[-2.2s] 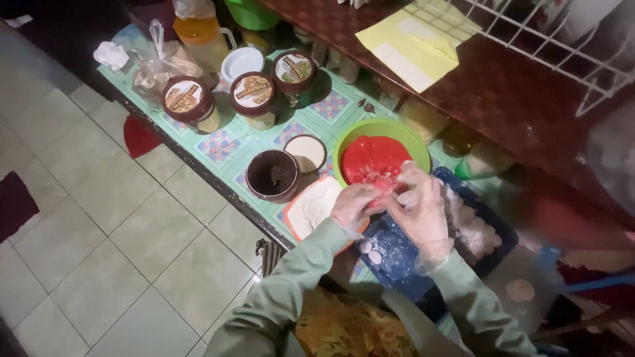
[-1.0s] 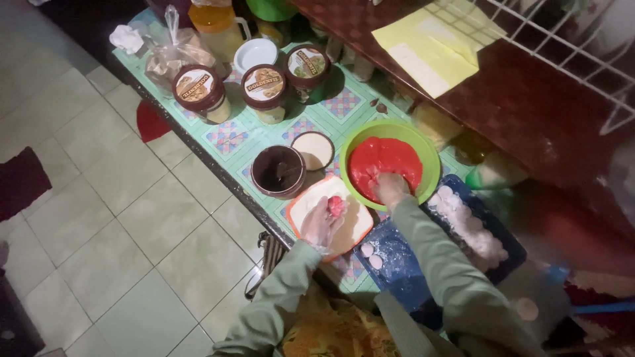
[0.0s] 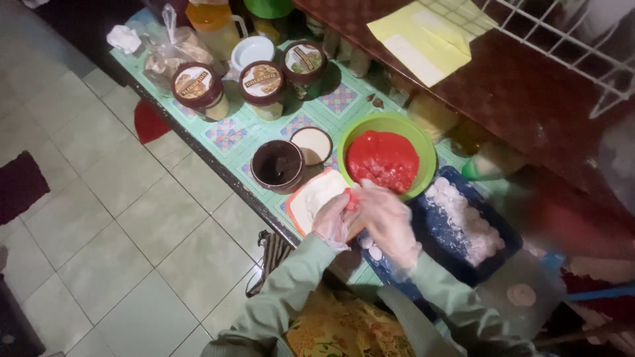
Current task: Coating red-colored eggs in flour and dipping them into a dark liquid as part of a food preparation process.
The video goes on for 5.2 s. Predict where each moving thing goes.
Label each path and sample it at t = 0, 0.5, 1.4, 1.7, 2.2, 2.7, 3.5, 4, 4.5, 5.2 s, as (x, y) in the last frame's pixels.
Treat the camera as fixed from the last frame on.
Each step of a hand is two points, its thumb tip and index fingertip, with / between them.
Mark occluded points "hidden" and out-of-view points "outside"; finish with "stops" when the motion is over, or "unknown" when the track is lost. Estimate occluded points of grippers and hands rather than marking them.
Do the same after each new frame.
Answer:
red dough ball: (351, 199) (336, 205) (239, 191) (242, 195) hidden hidden (259, 162) (256, 158) (265, 163) (275, 152)
left hand: (352, 192)/(355, 196) (340, 201)/(340, 199) (230, 186)/(242, 186) (243, 179)/(243, 189) (257, 168)/(251, 184) (256, 166)/(253, 185) (263, 165)/(261, 158) (261, 166)/(265, 148) (255, 157)/(267, 152) (250, 146)/(275, 142)
right hand: (361, 209)/(355, 193) (336, 220)/(350, 191) (273, 158)/(275, 156) (279, 167)/(288, 170) (273, 156)/(276, 164) (266, 169)/(271, 173) (278, 164)/(270, 156) (298, 163)/(288, 159) (273, 158)/(273, 156) (277, 165)/(285, 160)

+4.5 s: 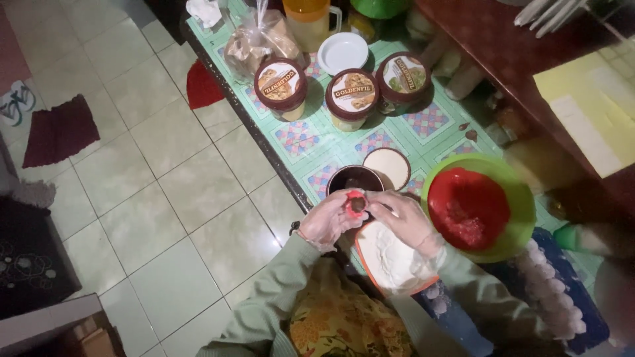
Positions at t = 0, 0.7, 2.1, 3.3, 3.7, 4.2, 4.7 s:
red dough ball: (355, 204) (379, 204) (453, 326) (442, 310) (415, 261) (399, 249) hidden
metal spoon: (365, 203) (364, 189) stops
left hand: (347, 197)/(358, 191) (362, 203)/(381, 194) (436, 312)/(440, 305) (433, 306)/(435, 296) (371, 274)/(377, 268) (336, 275)/(344, 269) (342, 273)/(350, 269)
right hand: (371, 207)/(368, 202) (373, 215)/(384, 211) (447, 319)/(451, 302) (438, 321)/(449, 307) (418, 260)/(412, 258) (414, 257)/(410, 253) (406, 285)/(398, 278)

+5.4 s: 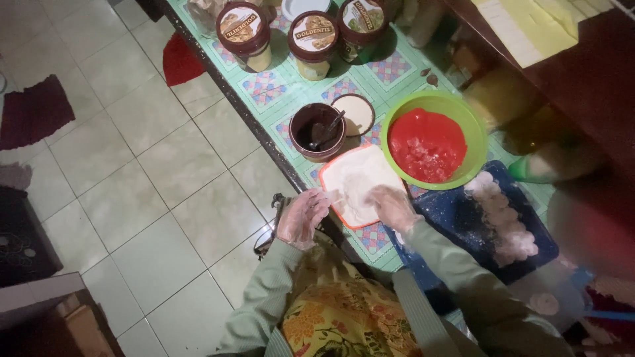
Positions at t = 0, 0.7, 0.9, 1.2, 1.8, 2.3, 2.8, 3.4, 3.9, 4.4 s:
red dough ball: hidden hidden (368, 186) (402, 196) (409, 249) stops
red dough ball: hidden hidden hidden hidden hidden hidden (429, 169) (437, 179) (429, 180) (403, 181)
left hand: (310, 191)/(319, 191) (317, 191)/(325, 190) (320, 190)/(327, 190) (330, 188)/(337, 187) (396, 171)/(391, 168) (402, 184)/(399, 178) (403, 183)/(399, 177) (436, 182)/(438, 175) (435, 184)/(432, 172) (396, 174)/(400, 173)
right hand: (375, 202)/(366, 197) (364, 198)/(361, 185) (374, 190)/(367, 172) (391, 203)/(397, 190) (427, 226)/(422, 216) (425, 172)/(420, 170) (419, 172)/(425, 165) (440, 190)/(474, 155) (429, 193)/(449, 174) (431, 178)/(425, 170)

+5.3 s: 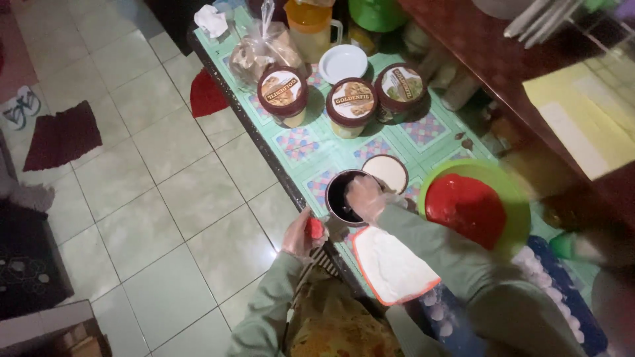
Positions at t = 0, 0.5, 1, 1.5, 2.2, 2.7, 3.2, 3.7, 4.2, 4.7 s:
red dough ball: (315, 229) (315, 219) (317, 217) (317, 213) (361, 217) (355, 210) (352, 205) (349, 201) (345, 202) (341, 203)
metal spoon: hidden hidden hidden (355, 198) (373, 216) (375, 204) (366, 209) (363, 207) (359, 198) (356, 201)
left hand: (311, 205)/(321, 226) (332, 194)/(317, 223) (336, 193)/(317, 221) (324, 185)/(321, 215) (364, 227)/(366, 208) (357, 220)/(360, 202) (353, 218)/(354, 197) (352, 213)/(351, 193) (345, 213)/(343, 195) (341, 215)/(341, 197)
right hand: (354, 194)/(357, 200) (360, 192)/(361, 199) (346, 194)/(350, 198) (364, 200)/(362, 204) (390, 231)/(388, 229) (400, 228)/(392, 217) (386, 226)/(378, 217) (385, 222)/(377, 214) (379, 216)/(369, 205) (375, 215)/(366, 210)

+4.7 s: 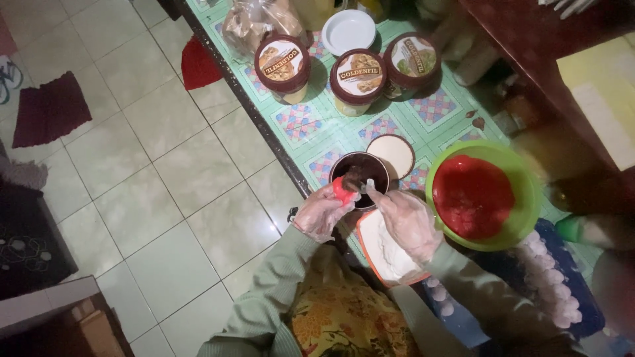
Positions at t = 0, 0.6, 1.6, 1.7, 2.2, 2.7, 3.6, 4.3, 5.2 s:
red dough ball: (345, 188) (343, 187) (369, 199) (380, 205) (410, 247) (445, 299) (443, 296) (410, 255) (401, 259)
left hand: (345, 201)/(345, 181) (343, 200)/(346, 181) (366, 198)/(389, 188) (371, 209)/(392, 189) (412, 268)/(418, 227) (438, 294)/(445, 286) (430, 269)/(432, 265) (428, 294)/(419, 251) (373, 261)/(362, 234)
right hand: (382, 203)/(372, 197) (380, 199)/(374, 192) (378, 206)/(379, 206) (377, 211)/(386, 207) (402, 256)/(414, 236) (446, 294)/(445, 290) (456, 305)/(454, 286) (409, 246)/(408, 235) (407, 259)/(400, 249)

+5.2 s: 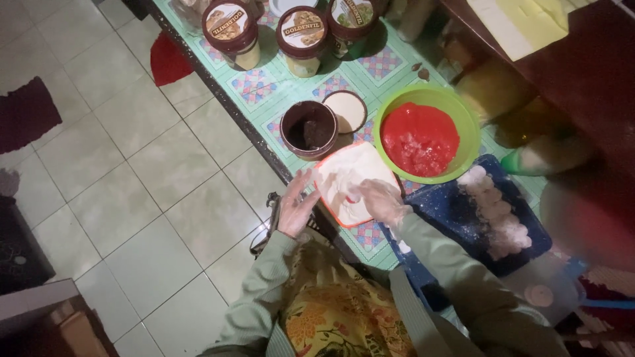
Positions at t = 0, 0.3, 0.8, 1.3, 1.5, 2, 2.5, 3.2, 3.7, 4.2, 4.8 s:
red dough ball: (352, 196) (358, 192) (365, 186) (385, 187) (393, 187) (414, 257) stops
red dough ball: hidden hidden hidden hidden hidden hidden hidden (424, 165) (418, 178) (389, 181) (301, 162)
left hand: (321, 194)/(310, 171) (323, 194)/(314, 173) (320, 196)/(311, 176) (323, 194)/(317, 174) (326, 193)/(320, 173) (359, 178)/(361, 167) (408, 181)/(402, 177) (410, 178)/(404, 174) (424, 173)/(419, 167) (401, 192)/(393, 182) (298, 157)/(305, 161)
right hand: (357, 194)/(351, 188) (360, 210)/(349, 199) (370, 184)/(370, 182) (355, 201)/(351, 190) (392, 194)/(392, 177) (408, 261)/(415, 240) (414, 137)/(414, 143) (410, 177)/(416, 171) (426, 178)/(451, 158) (392, 196)/(395, 186) (408, 139)/(418, 140)

